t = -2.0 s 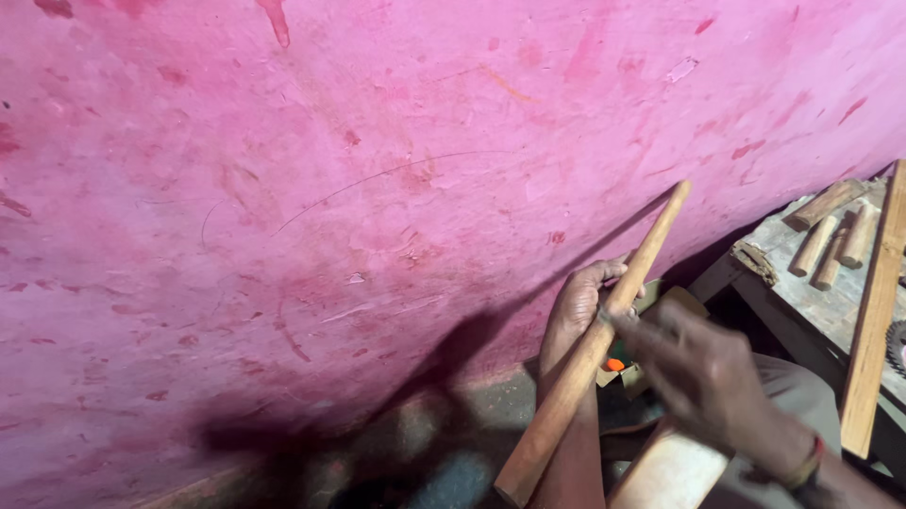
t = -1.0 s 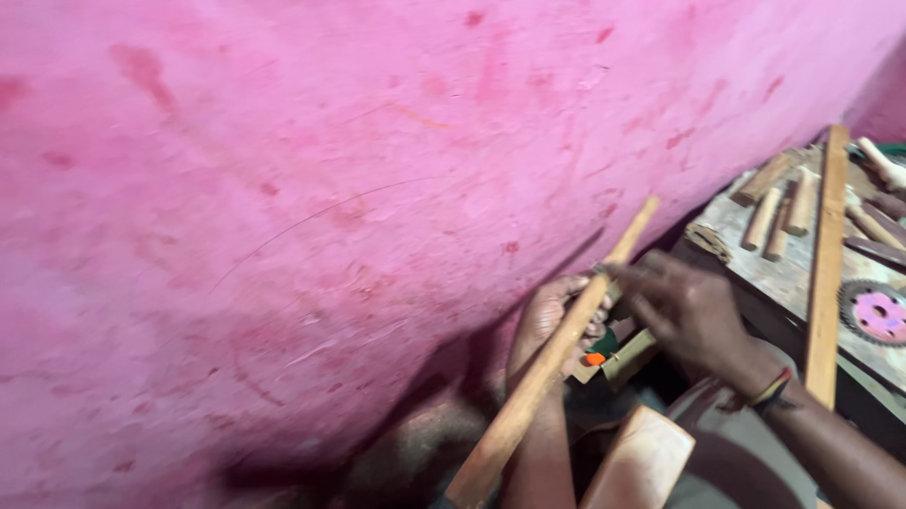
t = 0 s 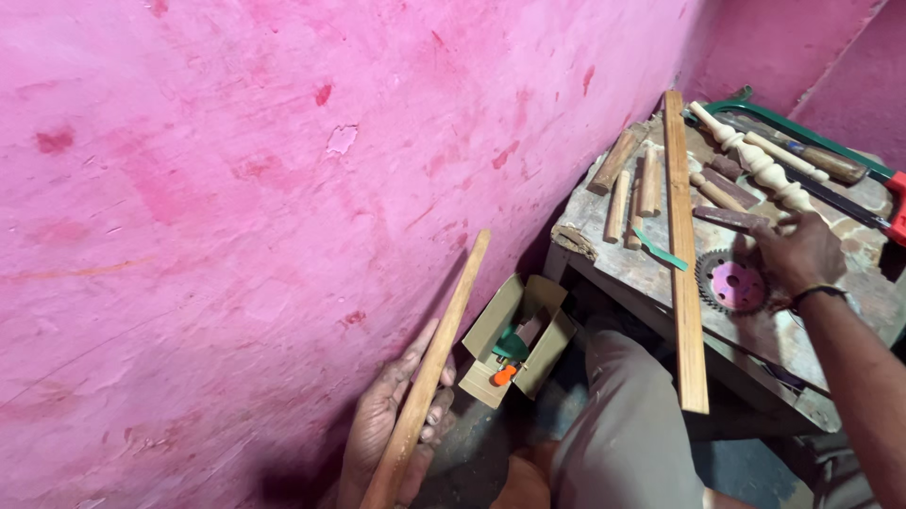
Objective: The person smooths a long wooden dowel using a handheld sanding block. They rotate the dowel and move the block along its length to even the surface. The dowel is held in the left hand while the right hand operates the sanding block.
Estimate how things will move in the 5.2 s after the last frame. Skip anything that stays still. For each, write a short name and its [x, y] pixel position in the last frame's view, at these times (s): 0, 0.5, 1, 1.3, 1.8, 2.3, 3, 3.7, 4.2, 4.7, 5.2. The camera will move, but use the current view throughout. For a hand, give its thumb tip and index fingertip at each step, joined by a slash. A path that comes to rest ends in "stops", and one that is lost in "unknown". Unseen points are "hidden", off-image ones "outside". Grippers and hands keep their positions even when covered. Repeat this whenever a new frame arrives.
long wooden dowel: [429, 370] [442, 370] [531, 347] [590, 349] [606, 355] [603, 292] [725, 241] [736, 190] [734, 162] [727, 177] [720, 189]
small brown sanding block: [776, 226] [814, 263] [675, 264] [677, 244] [714, 226] [731, 238] [829, 180] [756, 184] [650, 243] [603, 286] [623, 270]
left hand: [410, 355]/[440, 325] [429, 352]/[454, 321] [550, 279]/[574, 268] [616, 270]/[640, 266] [642, 269]/[666, 269] [601, 286]/[625, 265] [558, 256]/[634, 257] [621, 273]/[631, 276] [621, 249]/[652, 234] [561, 222]/[647, 237] [551, 232]/[640, 248]
right hand: [754, 229]/[775, 227] [828, 238]/[830, 244] [686, 284]/[677, 283] [678, 250]/[671, 236] [716, 234]/[705, 215] [685, 277]/[686, 243] [769, 223]/[774, 199] [756, 226]/[747, 184] [674, 265]/[664, 234] [640, 317]/[612, 288] [652, 309]/[629, 277]

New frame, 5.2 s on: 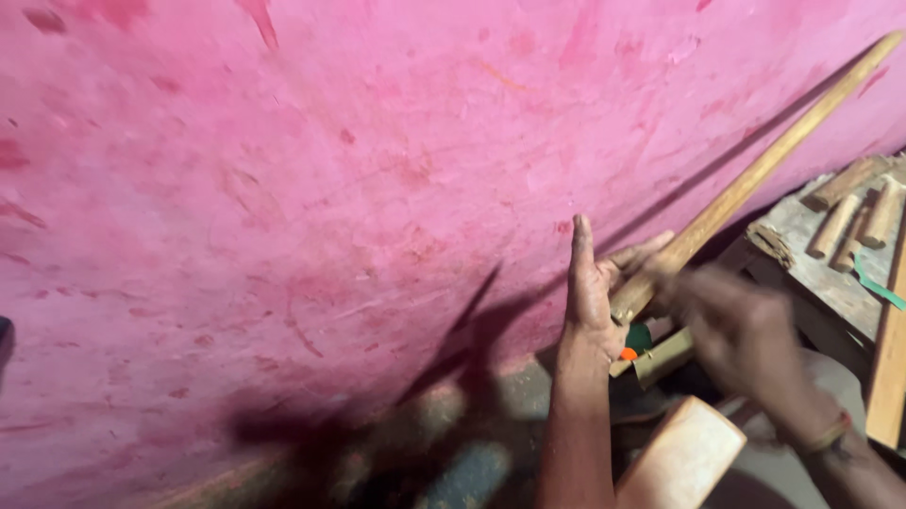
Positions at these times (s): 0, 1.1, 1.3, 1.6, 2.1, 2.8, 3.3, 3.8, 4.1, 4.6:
long wooden dowel: [757, 173] [749, 182] [754, 186] [754, 184] [748, 174] [751, 182] [754, 190] [763, 186] [773, 189] [780, 183]
small brown sanding block: [651, 269] [652, 283] [630, 304] [651, 283] [651, 272] [681, 241] [653, 288] [682, 260] [648, 296] [719, 231]
left hand: [568, 221]/[664, 236] [574, 228]/[665, 248] [577, 228]/[669, 246] [574, 226]/[668, 245] [570, 227]/[658, 244] [579, 227]/[665, 246] [583, 228]/[669, 247] [611, 228]/[670, 250] [618, 224]/[677, 246] [623, 226]/[680, 245]
right hand: [679, 305]/[654, 272] [686, 311]/[651, 276] [670, 333]/[639, 297] [694, 315]/[659, 291] [683, 309]/[654, 275] [704, 271]/[688, 249] [689, 329]/[662, 285] [707, 299]/[688, 266] [688, 328]/[657, 300] [730, 261]/[718, 228]

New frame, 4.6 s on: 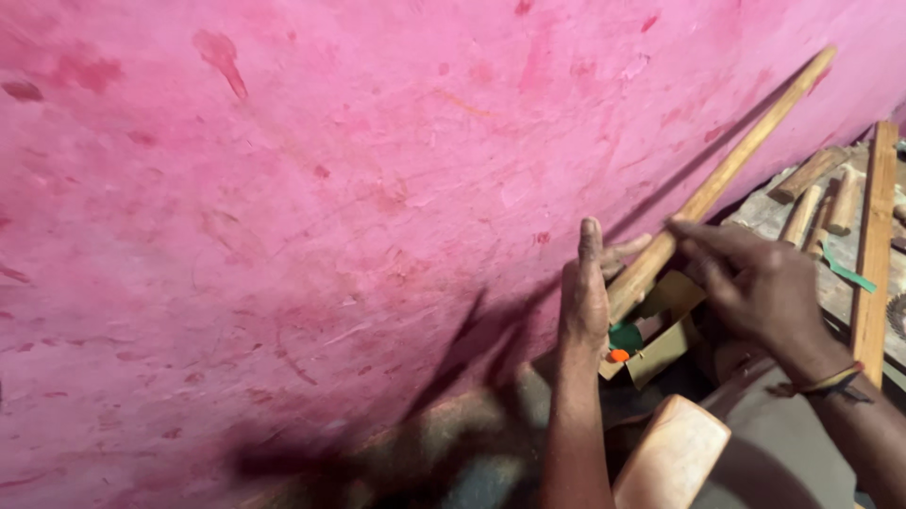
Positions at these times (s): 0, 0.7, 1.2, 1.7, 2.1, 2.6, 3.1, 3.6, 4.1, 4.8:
long wooden dowel: [719, 178] [702, 165] [707, 171] [704, 171] [708, 171] [705, 168] [707, 164] [712, 175] [702, 179] [707, 169]
small brown sanding block: [671, 226] [632, 247] [666, 217] [606, 290] [625, 265] [602, 288] [641, 235] [652, 227] [606, 295] [614, 291]
left hand: [581, 229]/[640, 242] [561, 231]/[622, 243] [561, 224]/[630, 240] [550, 227]/[627, 241] [555, 227]/[633, 242] [561, 229]/[628, 244] [555, 221]/[626, 245] [565, 228]/[632, 248] [573, 230]/[625, 246] [589, 230]/[631, 245]
right hand: [684, 254]/[670, 224] [669, 289]/[640, 249] [685, 255]/[666, 220] [639, 318]/[608, 289] [666, 295]/[629, 266] [648, 319]/[612, 287] [666, 268]/[649, 245] [668, 257]/[651, 225] [640, 336]/[609, 293] [649, 343]/[616, 285]

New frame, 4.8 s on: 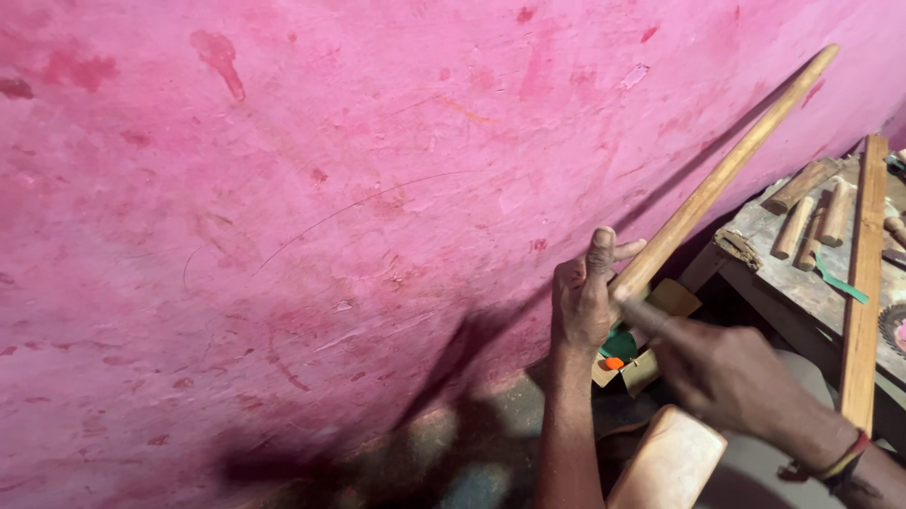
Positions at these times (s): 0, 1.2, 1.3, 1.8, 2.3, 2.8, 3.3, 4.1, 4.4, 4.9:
long wooden dowel: [719, 178] [711, 186] [717, 179] [713, 189] [699, 187] [702, 176] [703, 181] [704, 188] [708, 191] [698, 194]
small brown sanding block: [621, 298] [602, 291] [650, 242] [636, 263] [587, 307] [628, 239] [648, 231] [620, 264] [656, 225] [611, 276]
left hand: [600, 237]/[640, 252] [580, 236]/[634, 250] [578, 232]/[639, 249] [573, 238]/[634, 255] [547, 245]/[598, 270] [549, 237]/[614, 255] [564, 229]/[624, 248] [578, 233]/[627, 247] [594, 236]/[628, 248] [591, 241]/[620, 249]
right hand: [656, 351]/[624, 292] [663, 320]/[625, 283] [672, 274]/[651, 243] [667, 303]/[639, 267] [636, 335]/[606, 297] [648, 274]/[629, 244] [659, 270]/[640, 243] [642, 300]/[617, 258] [669, 263]/[655, 229] [637, 311]/[616, 280]

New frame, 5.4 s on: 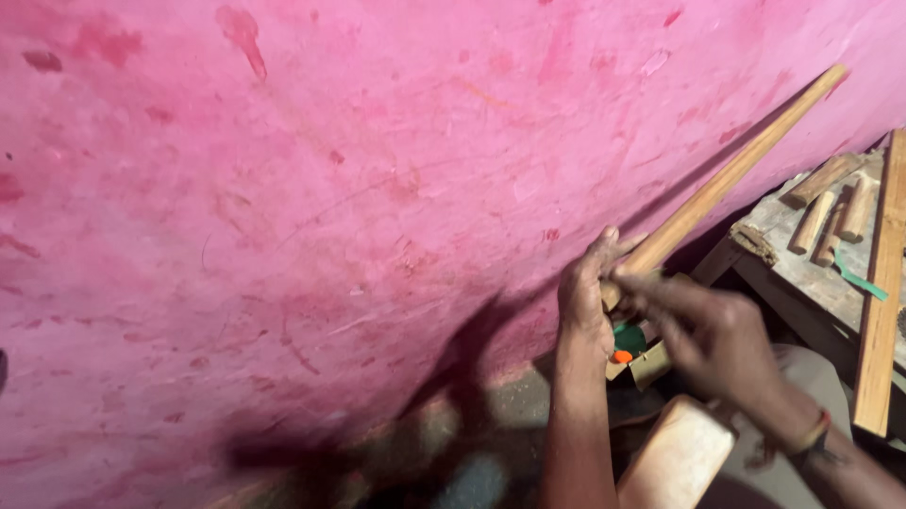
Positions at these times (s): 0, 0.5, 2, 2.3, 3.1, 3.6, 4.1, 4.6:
long wooden dowel: [723, 184] [724, 181] [725, 180] [723, 191] [723, 203] [726, 197] [741, 178] [751, 166]
small brown sanding block: [617, 276] [653, 228] [630, 267] [625, 282] [640, 275] [624, 289] [664, 237] [677, 212]
left hand: [607, 232]/[633, 242] [612, 229]/[634, 242] [606, 233]/[633, 238] [615, 233]/[641, 241] [627, 241]/[645, 248] [621, 241]/[644, 250] [619, 240]/[637, 252] [627, 248]/[642, 255]
right hand: [645, 304]/[626, 266] [675, 266]/[658, 229] [666, 298]/[648, 262] [653, 314]/[638, 278] [667, 306]/[648, 284] [665, 313]/[644, 280] [690, 267]/[671, 230] [703, 258]/[684, 219]

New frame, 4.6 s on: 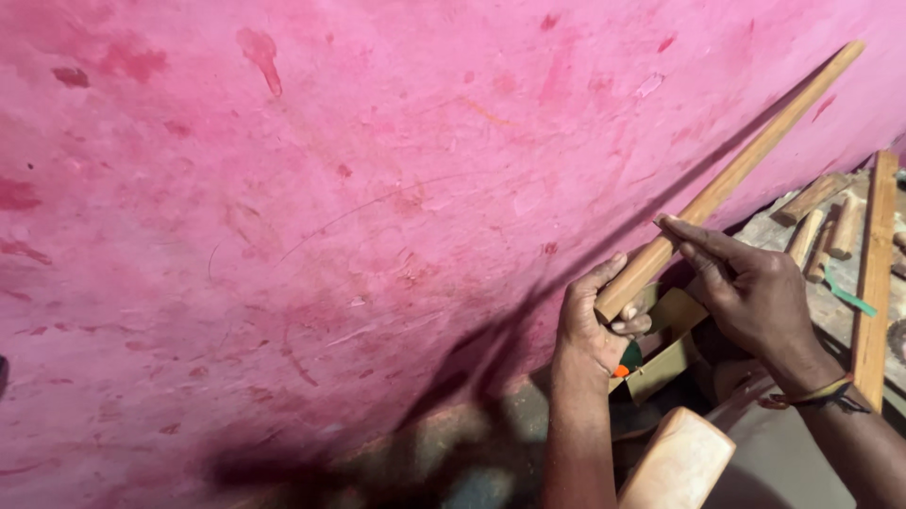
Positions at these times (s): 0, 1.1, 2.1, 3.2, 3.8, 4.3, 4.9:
long wooden dowel: [729, 178] [714, 173] [718, 176] [706, 178] [715, 185] [713, 192] [712, 194]
small brown sanding block: [661, 222] [609, 284] [644, 232] [604, 294] [664, 235] [664, 238] [592, 300]
left hand: [614, 256]/[628, 263] [605, 258]/[623, 269] [606, 257]/[631, 269] [597, 260]/[610, 273] [608, 259]/[623, 272] [605, 261]/[624, 271] [604, 265]/[616, 274]
right hand: [686, 265]/[668, 229] [651, 315]/[618, 281] [669, 276]/[647, 236] [643, 330]/[612, 293] [695, 277]/[673, 246] [679, 286]/[654, 244] [649, 335]/[613, 291]

